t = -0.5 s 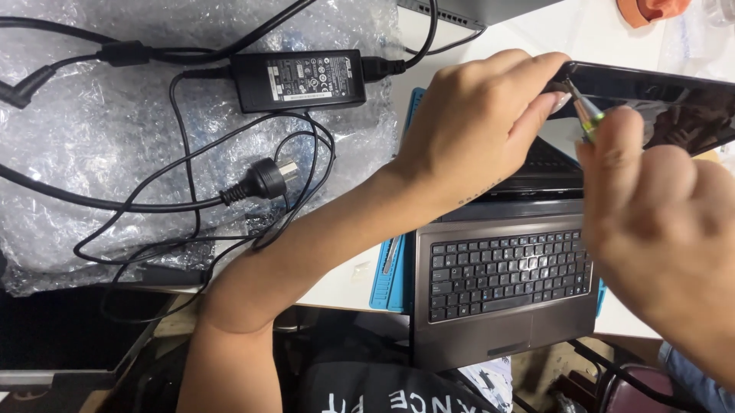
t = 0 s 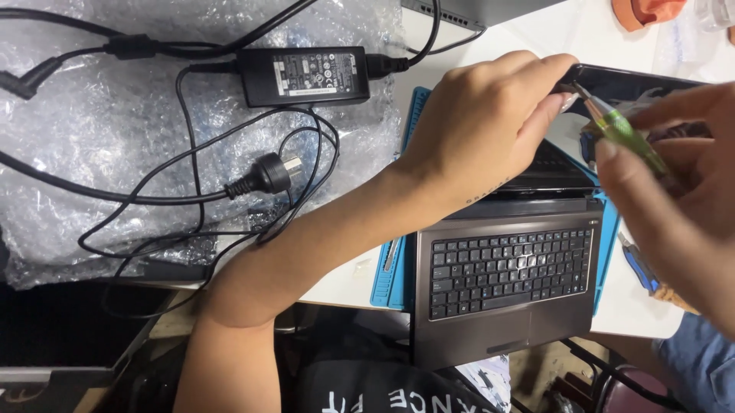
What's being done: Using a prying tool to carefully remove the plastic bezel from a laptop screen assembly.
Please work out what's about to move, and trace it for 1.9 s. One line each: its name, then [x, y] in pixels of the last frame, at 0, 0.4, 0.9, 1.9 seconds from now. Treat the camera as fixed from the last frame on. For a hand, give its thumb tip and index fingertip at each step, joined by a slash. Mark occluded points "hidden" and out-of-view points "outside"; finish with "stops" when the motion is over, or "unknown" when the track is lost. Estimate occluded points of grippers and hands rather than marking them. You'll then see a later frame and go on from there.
green and silver precision screwdriver: [617, 130] [600, 128] [608, 126] [569, 252]
left hand: [562, 98]/[566, 73] [564, 101]/[569, 85] [561, 102]/[566, 84] [579, 97]/[589, 70]
right hand: [607, 140]/[626, 124] [591, 148]/[643, 124] [609, 142]/[602, 167] [573, 265]/[549, 250]

